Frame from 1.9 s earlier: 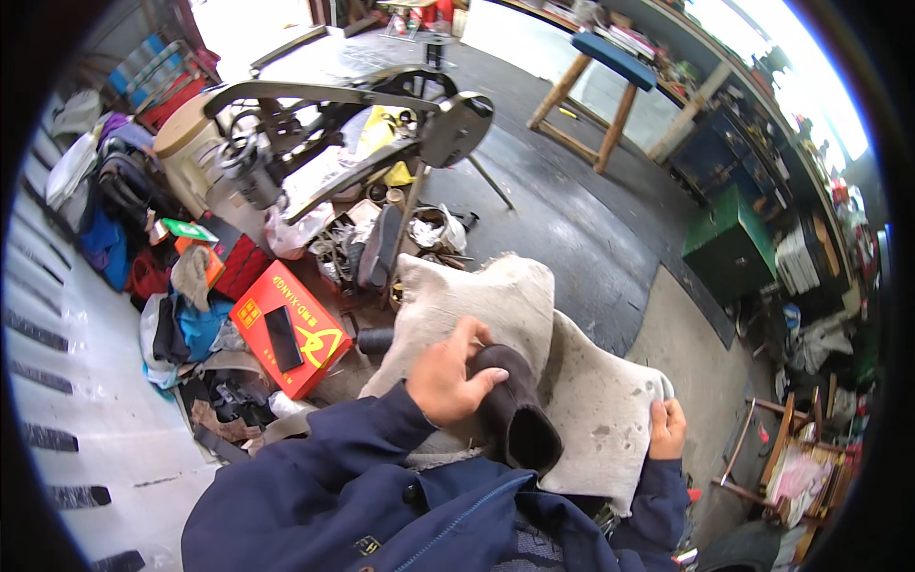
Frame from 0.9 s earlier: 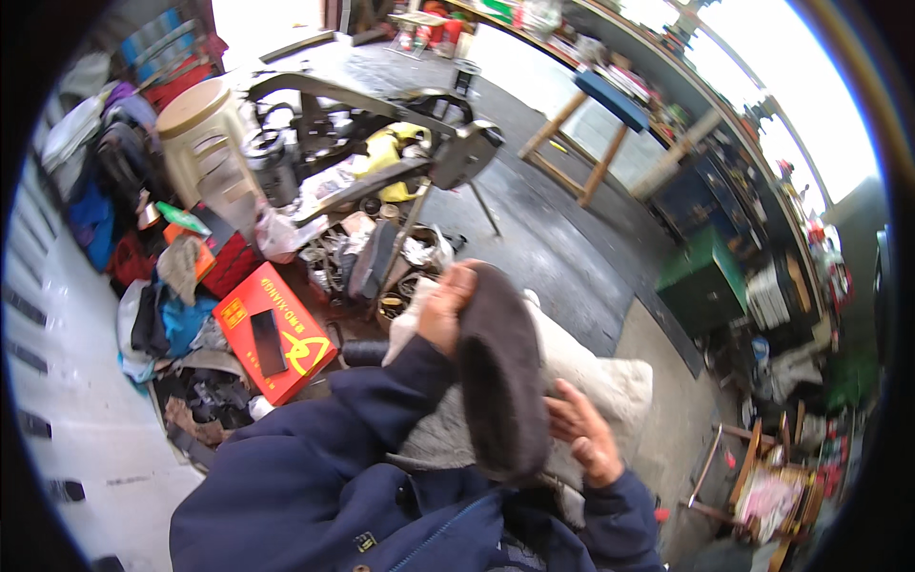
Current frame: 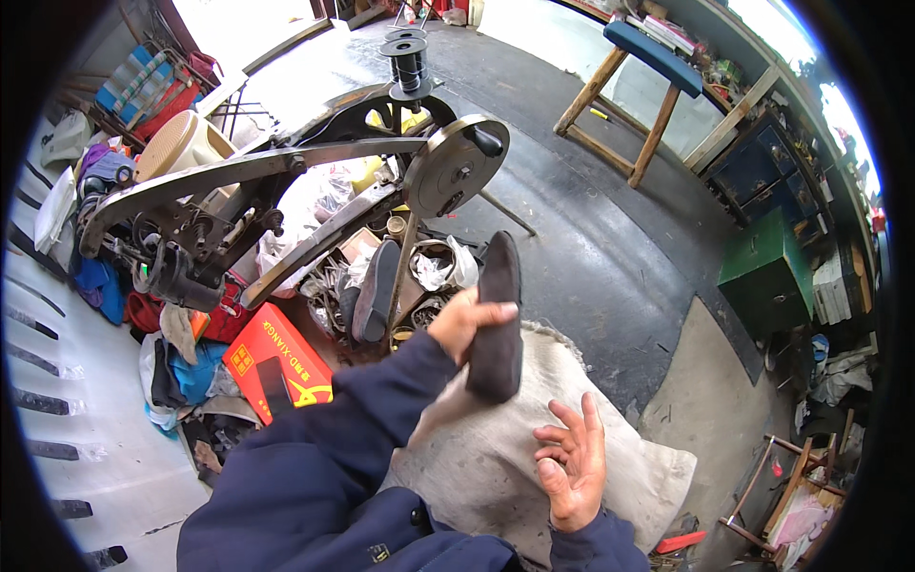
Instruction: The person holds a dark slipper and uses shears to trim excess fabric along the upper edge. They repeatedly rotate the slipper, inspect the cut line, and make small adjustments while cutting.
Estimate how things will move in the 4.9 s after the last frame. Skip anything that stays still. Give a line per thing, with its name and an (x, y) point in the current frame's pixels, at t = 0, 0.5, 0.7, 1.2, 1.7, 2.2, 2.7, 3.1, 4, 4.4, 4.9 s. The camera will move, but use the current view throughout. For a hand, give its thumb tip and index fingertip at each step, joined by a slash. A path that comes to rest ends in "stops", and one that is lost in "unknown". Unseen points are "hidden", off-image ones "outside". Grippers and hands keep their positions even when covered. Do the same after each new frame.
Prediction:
dark brown slipper: (496, 317) (433, 274) (427, 285) stops
dark brown slipper: (376, 290) (376, 290) (376, 290) (376, 290) (382, 281) (322, 339) (554, 537) (585, 531) (557, 520) (560, 525) (580, 516)
black ribbed rubber half sole: hidden hidden hidden hidden hidden hidden (534, 550) (602, 536) (592, 465) (596, 472) (614, 472)
left hand: (509, 311)/(514, 301) (445, 303)/(436, 283) (434, 319)/(431, 307) (362, 296)/(334, 291) (380, 304)/(360, 280) (318, 347)/(308, 328) (497, 533)/(516, 457) (578, 526)/(577, 464) (564, 526)/(574, 460) (568, 533)/(579, 468) (572, 535)/(581, 464)
right hand: (541, 462)/(588, 395) (540, 460)/(553, 419) (537, 458)/(550, 420) (538, 455)/(543, 425) (534, 458)/(538, 429) (537, 463)/(543, 435) (550, 568)/(523, 502) (619, 559)/(618, 515) (597, 495)/(638, 457) (606, 477)/(639, 446) (651, 463)/(659, 455)

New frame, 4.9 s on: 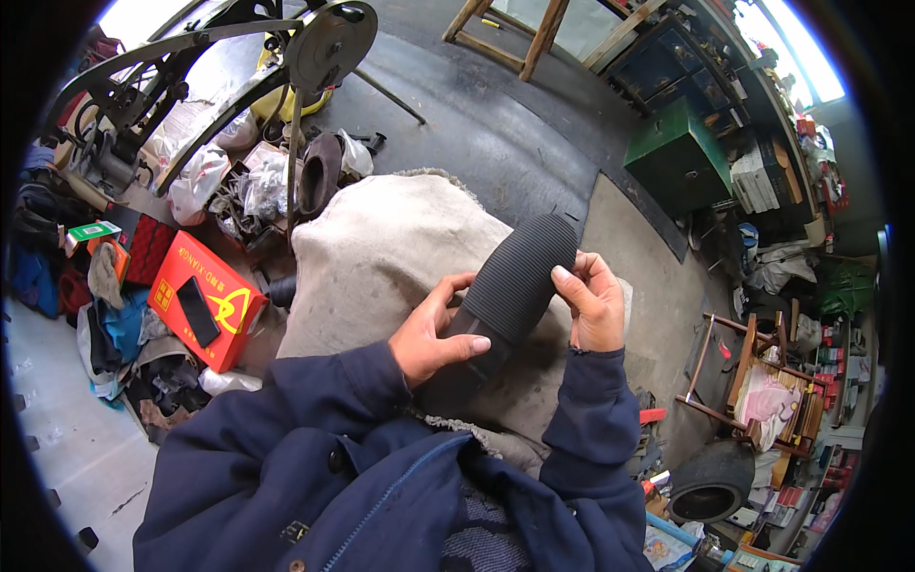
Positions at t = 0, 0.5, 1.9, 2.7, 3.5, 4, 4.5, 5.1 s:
dark brown slipper: (493, 322) (486, 321) (472, 330) (469, 334) (487, 339) (507, 337) (501, 342) (463, 326)
black ribbed rubber half sole: (520, 277) (513, 280) (503, 291) (498, 295) (520, 317) (538, 315) (521, 312) (490, 278)
left hand: (491, 344)/(485, 279) (466, 305)/(487, 282) (469, 286)/(488, 291) (488, 321)/(482, 293) (492, 366)/(499, 312) (504, 364)/(514, 312) (503, 356)/(500, 307) (472, 315)/(469, 268)
right hand: (561, 267)/(569, 260) (552, 266)/(561, 261) (515, 281)/(531, 237) (515, 283)/(528, 246) (545, 310)/(560, 277) (539, 319)/(548, 285) (534, 307)/(541, 277) (487, 323)/(521, 277)

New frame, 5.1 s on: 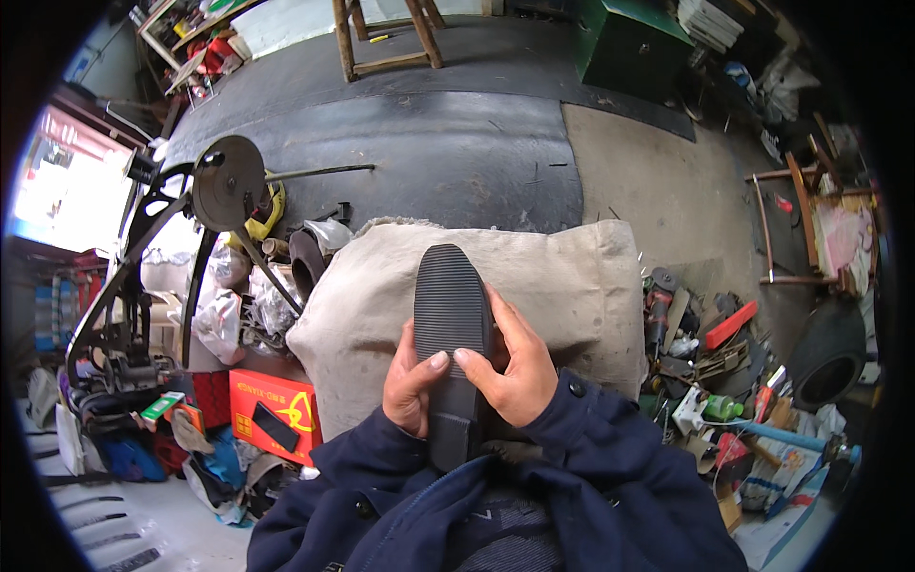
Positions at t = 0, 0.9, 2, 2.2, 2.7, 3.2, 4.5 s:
dark brown slipper: (455, 360) (453, 353) (454, 354) (459, 355) (467, 360) (473, 364) (477, 348)
black ribbed rubber half sole: (452, 307) (453, 305) (456, 305) (462, 306) (470, 307) (473, 309) (490, 300)
left hand: (444, 355)/(437, 303) (450, 349)/(415, 292) (452, 347)/(424, 289) (457, 351)/(430, 291) (422, 333)/(427, 296) (422, 330)/(451, 306) (477, 340)/(458, 305)
right hand: (464, 355)/(485, 288) (485, 360)/(490, 313) (484, 346)/(483, 306) (477, 346)/(475, 311) (484, 324)/(473, 313) (490, 321)/(476, 310) (507, 353)/(496, 307)

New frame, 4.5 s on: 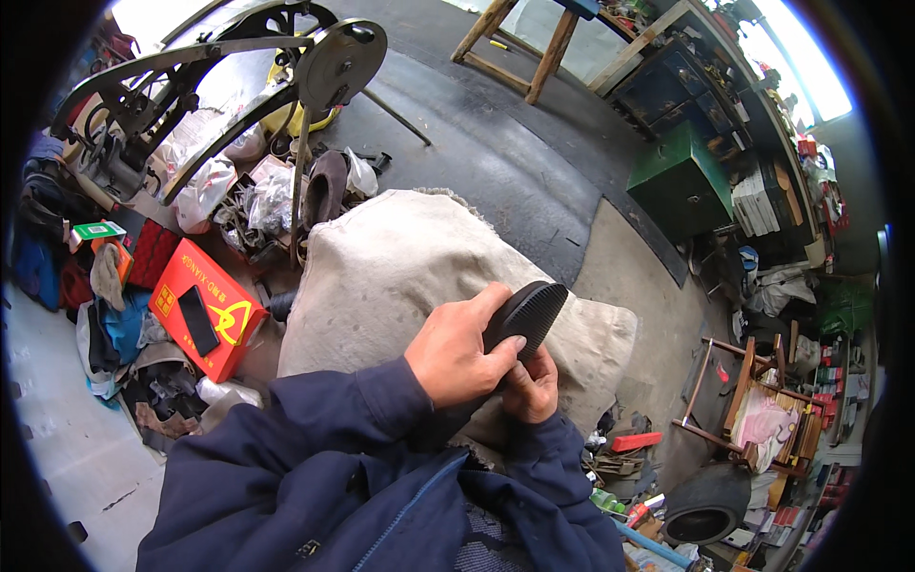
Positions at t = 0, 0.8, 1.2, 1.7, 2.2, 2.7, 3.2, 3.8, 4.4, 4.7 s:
dark brown slipper: (493, 350) (532, 370) (541, 375) (525, 350) (475, 362) (464, 352) stops
black ribbed rubber half sole: (528, 317) (565, 438) (557, 415) (522, 408) (486, 400) (483, 400) (475, 400) stops
left hand: (515, 343)/(511, 307) (514, 400)/(563, 409) (503, 381)/(551, 384) (504, 406)/(545, 409) (433, 355)/(451, 327) (484, 399)/(479, 347) (474, 385)/(467, 340) (474, 381)/(469, 339) stops
right hand: (509, 366)/(512, 325) (554, 414)/(540, 390) (563, 441)/(546, 392) (553, 420)/(545, 386) (504, 446)/(510, 407) (486, 446)/(488, 416) (468, 456)/(479, 414) (465, 446)/(478, 408) (465, 445)/(478, 405) unknown

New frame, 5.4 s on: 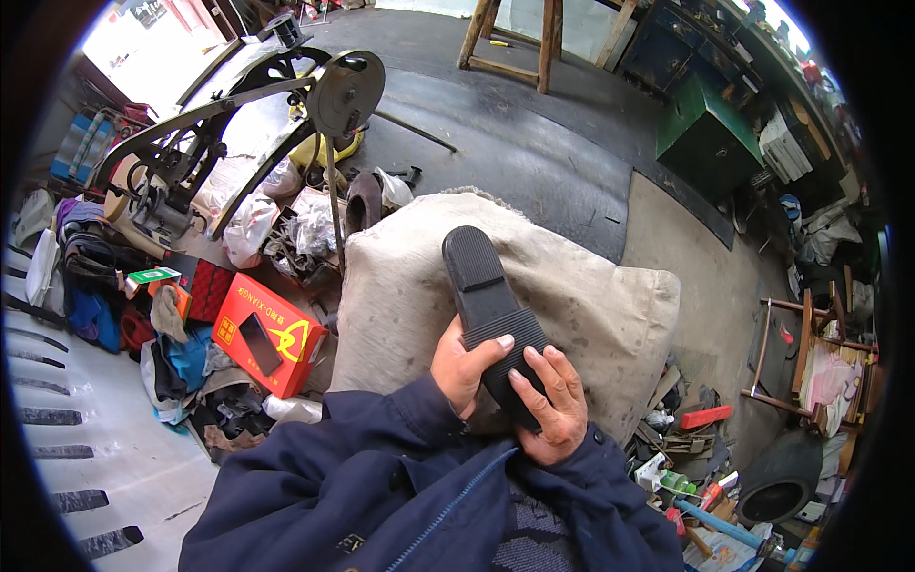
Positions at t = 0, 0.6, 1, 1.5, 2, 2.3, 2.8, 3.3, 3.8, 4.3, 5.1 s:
dark brown slipper: (363, 202) (363, 202) (363, 202) (365, 209) (377, 220) (378, 225) (367, 200) stops
dark brown slipper: (495, 323) (537, 286) (595, 258) (603, 249) (596, 248) (599, 249) (578, 253) (525, 257) (468, 316) (476, 332) (540, 373)
black ribbed rubber half sole: (515, 365) (592, 326) hidden hidden hidden hidden (582, 302) (586, 275) (503, 356) (514, 378) (584, 351)
left hand: (510, 340)/(506, 309) (547, 291)/(554, 283) (365, 199)/(370, 191) (385, 238)/(363, 226) (356, 244)/(363, 232) (357, 246)/(366, 235) (367, 226)/(354, 223) (352, 229)/(347, 216) (476, 339)/(487, 309) (496, 362)/(501, 330) (529, 377)/(543, 296)
right hand: (526, 416)/(515, 374) (592, 355)/(598, 319) (652, 318)/(650, 289) (651, 302)/(642, 286) (647, 297)/(634, 284) (648, 299)/(637, 286) (635, 293)/(627, 279) (589, 314)/(593, 291) (529, 424)/(518, 372) (527, 445)/(516, 399) (598, 385)/(584, 366)

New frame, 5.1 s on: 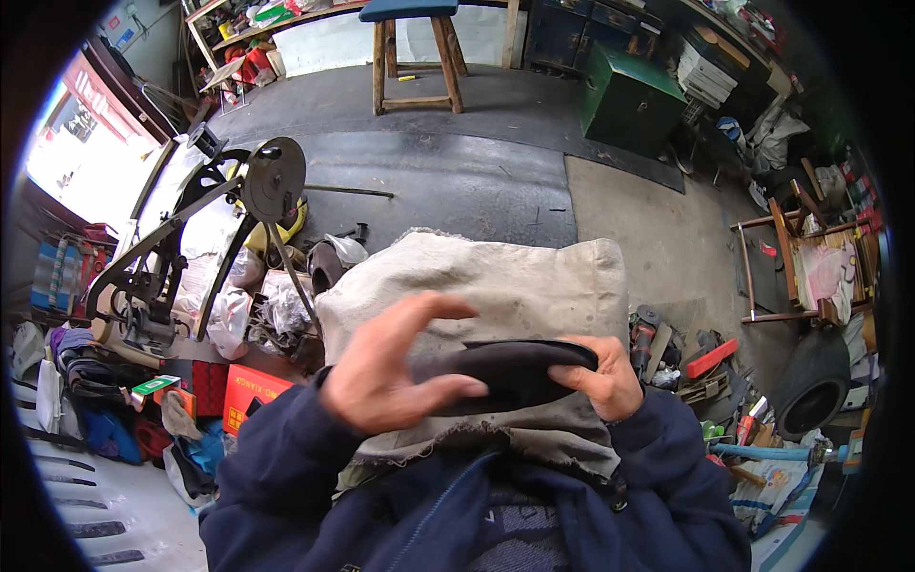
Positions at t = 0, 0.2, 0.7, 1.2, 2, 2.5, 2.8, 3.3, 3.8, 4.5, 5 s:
dark brown slipper: (497, 378) (505, 391) (463, 364) (446, 371) (444, 365) (475, 349) (496, 355) (503, 380) (480, 365) (441, 370) (405, 367)
black ribbed rubber half sole: (532, 346) (536, 357) (488, 293) (464, 313) (465, 312) (490, 258) (499, 274) (505, 316) (479, 295) (427, 324) (401, 329)
left hand: (474, 385)/(465, 313) (509, 391)/(518, 345) (451, 345)/(470, 328) (431, 337)/(460, 341) (429, 323)/(459, 326) (474, 320)/(473, 306) (498, 329)/(489, 319) (433, 285)/(500, 324) (490, 342)/(462, 337) (434, 374)/(443, 347) (370, 336)/(391, 325)
right hand: (554, 372)/(538, 359) (541, 385)/(527, 373) (494, 387)/(486, 345) (482, 371)/(466, 344) (496, 351)/(471, 327) (497, 342)/(497, 309) (497, 348)/(513, 306) (518, 351)/(516, 323) (484, 353)/(500, 307) (442, 405)/(466, 337) (504, 355)/(511, 305)

